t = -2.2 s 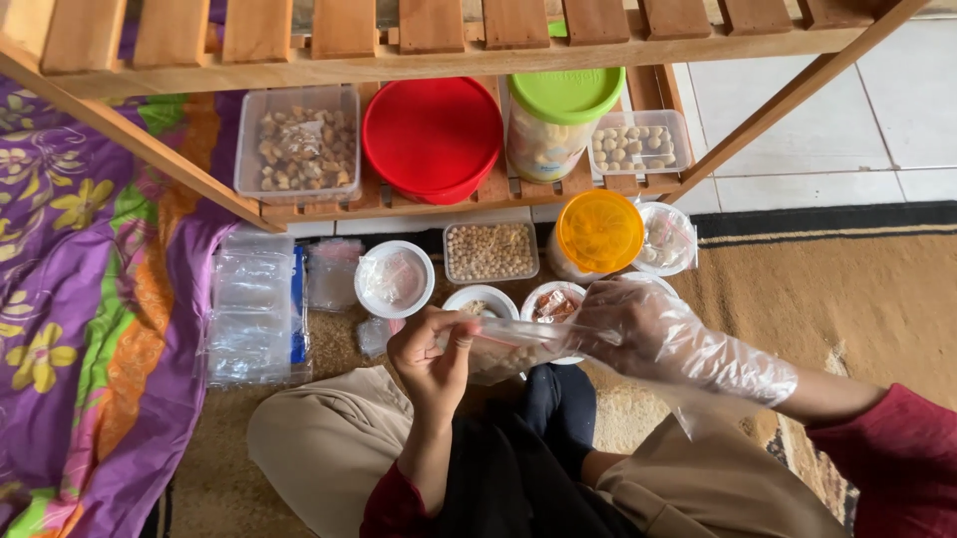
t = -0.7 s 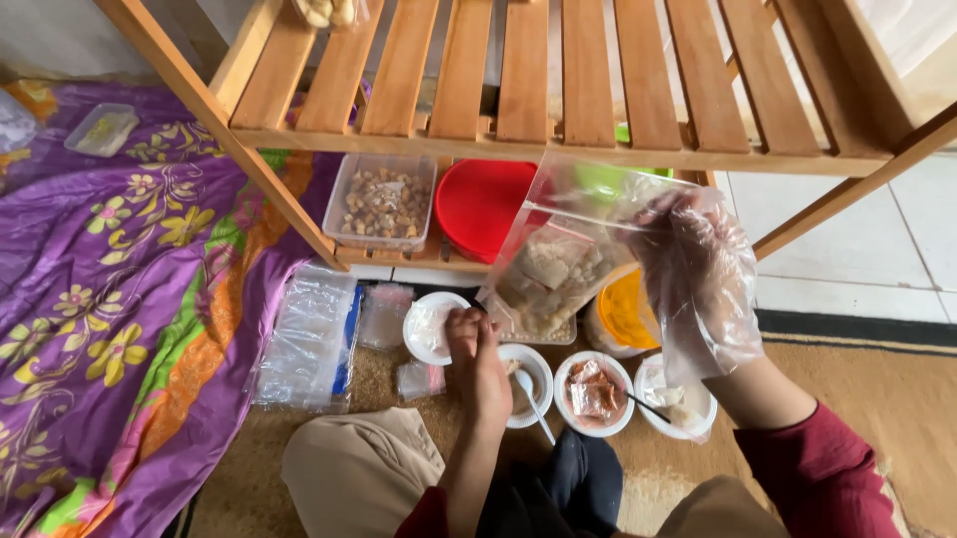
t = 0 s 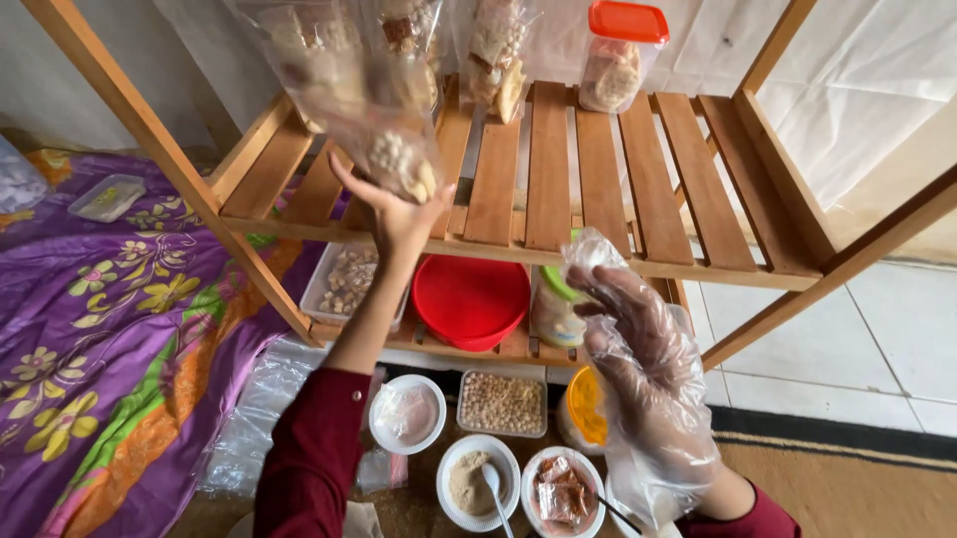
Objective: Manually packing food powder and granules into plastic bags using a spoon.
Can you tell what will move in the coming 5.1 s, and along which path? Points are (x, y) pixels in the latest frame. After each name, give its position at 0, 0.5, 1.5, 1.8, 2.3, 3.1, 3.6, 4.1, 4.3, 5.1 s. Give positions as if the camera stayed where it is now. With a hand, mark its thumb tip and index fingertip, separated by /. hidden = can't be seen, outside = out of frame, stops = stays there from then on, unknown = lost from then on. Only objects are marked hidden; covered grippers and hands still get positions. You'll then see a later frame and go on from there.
clear zip bag of mixed snacks: (383, 131) (401, 44) (400, 56) (398, 71) hidden hidden hidden hidden hidden hidden
small clear zip bag: hidden hidden hidden hidden hidden hidden hidden (407, 422) (408, 414) (427, 438)
left hand: (447, 188)/(327, 157) (441, 98)/(359, 43) (440, 117)/(359, 67) (450, 150)/(366, 97) (301, 399)/(299, 383) (412, 493)/(400, 449) (419, 501)/(409, 463) (416, 437)/(386, 412) (425, 421)/(391, 393) (453, 439)/(433, 415)
right hand: (595, 340)/(594, 273) (592, 363)/(580, 354) (571, 364)/(558, 354) (554, 383)/(535, 384) (487, 460)/(477, 460) (433, 371)/(461, 372) (435, 417)/(431, 406) (426, 399)/(432, 400) (412, 407)/(417, 407) (426, 427)/(425, 431)

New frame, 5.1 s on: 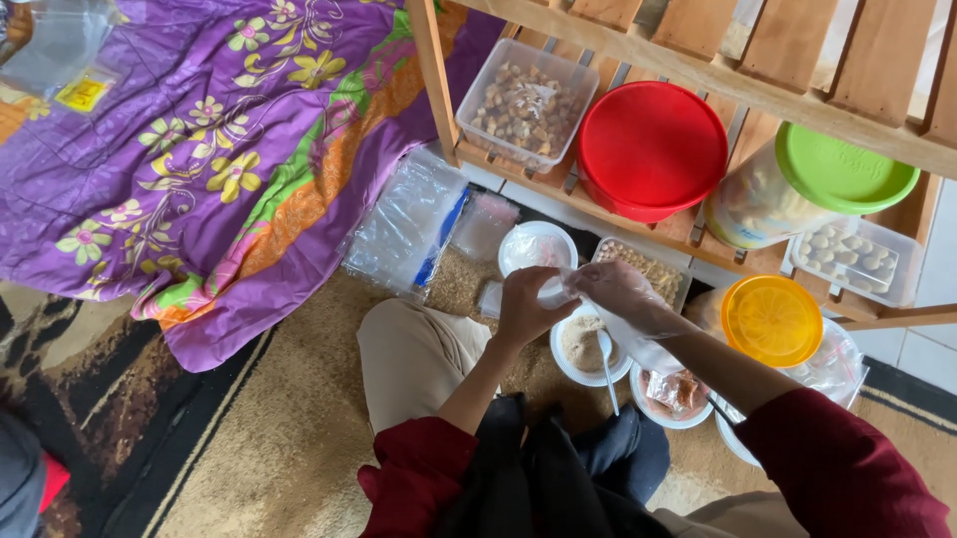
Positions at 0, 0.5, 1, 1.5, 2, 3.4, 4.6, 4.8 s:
small clear zip bag: (556, 293) (567, 317) (570, 326) hidden hidden (520, 350) (528, 364) (530, 362)
left hand: (580, 302)/(564, 273) (573, 305)/(577, 312) (573, 294)/(589, 308) (591, 336)/(590, 351) (583, 330)/(585, 343) (524, 326)/(526, 336) (533, 342)/(538, 347) (534, 342)/(539, 348)
right hand: (565, 284)/(558, 286) (567, 320)/(572, 314) (575, 326)/(567, 312) (590, 363)/(576, 348) (578, 357)/(562, 347) (604, 397)/(598, 400) (606, 384)/(606, 377) (594, 398)/(594, 385)

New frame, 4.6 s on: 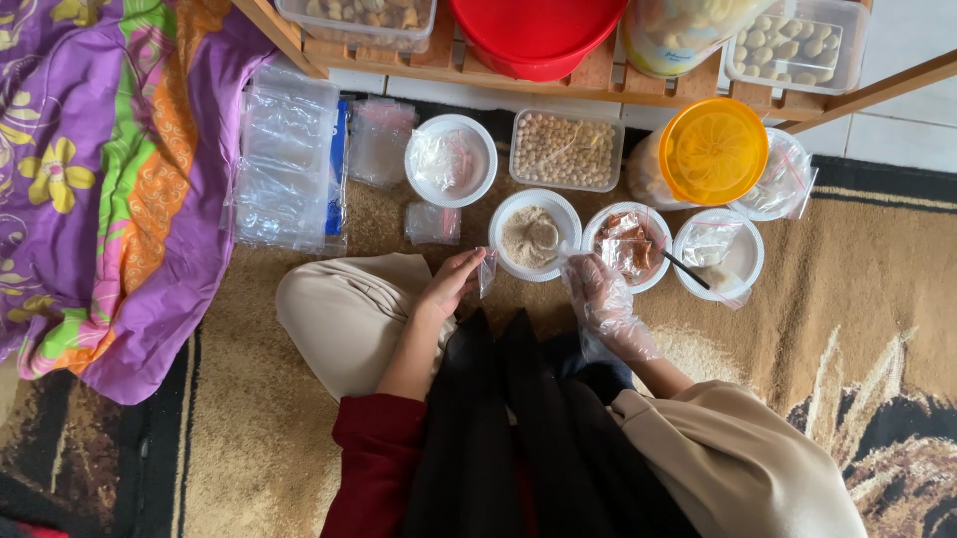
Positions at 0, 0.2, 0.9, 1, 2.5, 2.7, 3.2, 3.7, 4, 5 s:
small clear zip bag: (486, 272) (487, 269) (487, 271) (487, 271) (487, 259) (500, 251) (522, 241) (531, 255) (542, 259) (496, 260)
white plastic spoon: (556, 259) (551, 252) (550, 259) (552, 259) (573, 247) (571, 249) (584, 242) (565, 260) (565, 269) (585, 250)
left hand: (483, 248)/(492, 250) (484, 249)/(492, 251) (484, 245)/(493, 250) (485, 246)/(493, 250) (506, 261)/(490, 245) (519, 259)/(504, 233) (535, 255)/(526, 224) (554, 269)/(544, 235) (566, 275)/(555, 236) (489, 248)/(506, 229)
right hand: (567, 269)/(566, 263) (557, 289)/(554, 276) (561, 287)/(559, 283) (564, 287)/(560, 282) (607, 253)/(592, 253) (604, 253)/(590, 250) (626, 248)/(607, 252) (566, 273)/(569, 261) (570, 297)/(562, 286) (606, 262)/(604, 248)

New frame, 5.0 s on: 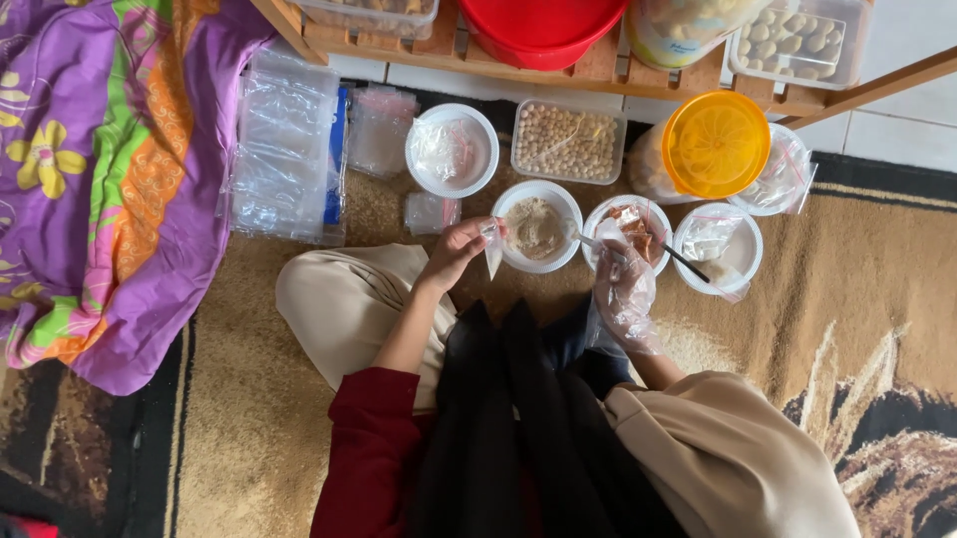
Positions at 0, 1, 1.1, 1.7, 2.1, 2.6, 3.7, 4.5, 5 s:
small clear zip bag: (493, 250) (507, 237) (512, 236) (524, 242) (532, 246) (517, 235) (482, 235) stops
white plastic spoon: (583, 239) (589, 230) (588, 231) (563, 244) (557, 257) (586, 241) stops
left hand: (486, 237)/(504, 219) (523, 246)/(518, 217) (531, 244)/(524, 217) (549, 254)/(539, 220) (550, 260)/(545, 223) (540, 248)/(524, 215) (493, 248)/(487, 210) (493, 247)/(488, 211) (500, 252)/(494, 214)
right hand: (604, 252)/(602, 238) (622, 238)/(616, 234) (624, 238)/(617, 235) (592, 251)/(588, 239) (566, 276)/(565, 266) (615, 269)/(607, 252) (600, 243)/(597, 234) (607, 239)/(605, 237) (611, 239)/(608, 239)

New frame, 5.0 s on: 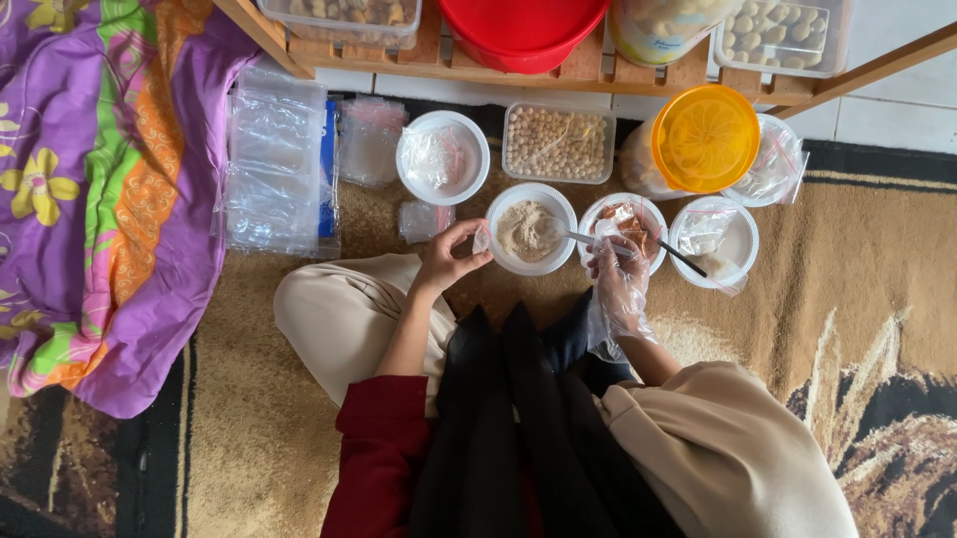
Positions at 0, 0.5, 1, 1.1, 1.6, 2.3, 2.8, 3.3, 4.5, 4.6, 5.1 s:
small clear zip bag: (481, 239) (500, 238) (513, 246) (519, 246) (525, 250) (474, 236) (458, 241) (465, 239) stops
white plastic spoon: (577, 236) (577, 235) (554, 248) (553, 257) (545, 264) (568, 246) (554, 250) (563, 240) (565, 243) stops
left hand: (495, 258)/(487, 221) (514, 253)/(509, 218) (531, 258)/(526, 224) (536, 262)/(532, 226) (538, 264)/(537, 231) (474, 243)/(476, 208) (463, 250)/(460, 214) (472, 247)/(468, 215) stops
right hand: (604, 240)/(602, 240) (610, 238)/(606, 245) (580, 248)/(574, 242) (562, 271)/(560, 250) (552, 285)/(548, 278) (586, 256)/(582, 249) (571, 251)/(568, 241) (574, 251)/(573, 243) (584, 248)/(587, 240) (587, 247)/(590, 240) (594, 240)/(597, 235)

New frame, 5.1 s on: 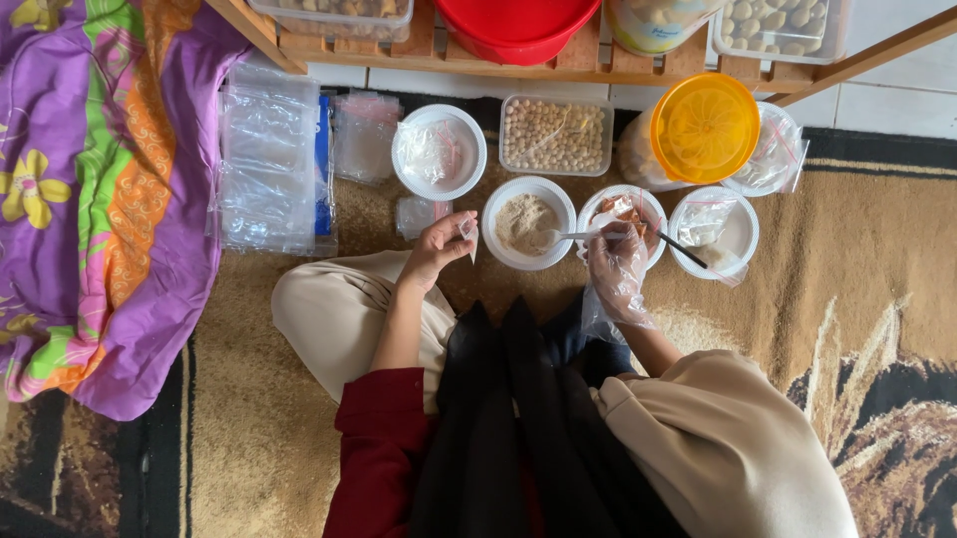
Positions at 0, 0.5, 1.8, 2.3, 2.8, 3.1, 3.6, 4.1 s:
small clear zip bag: (470, 236) (486, 234) (536, 244) (526, 233) (490, 218) (486, 219) (463, 235) (454, 235)
white plastic spoon: (573, 236) (578, 231) (564, 257) (608, 224) (597, 230) (592, 233) (582, 235) (573, 238)
left hand: (478, 244)/(475, 211) (502, 251)/(495, 211) (556, 258)/(547, 225) (539, 254)/(530, 220) (483, 224)/(491, 194) (479, 222)/(489, 189) (453, 237)/(465, 205) (450, 234)/(455, 205)
right hand: (596, 233)/(598, 228) (611, 229)/(613, 228) (578, 276)/(576, 263) (661, 232)/(650, 226) (636, 228)/(631, 229) (626, 227)/(627, 224) (594, 242)/(589, 232) (583, 245)/(579, 235)

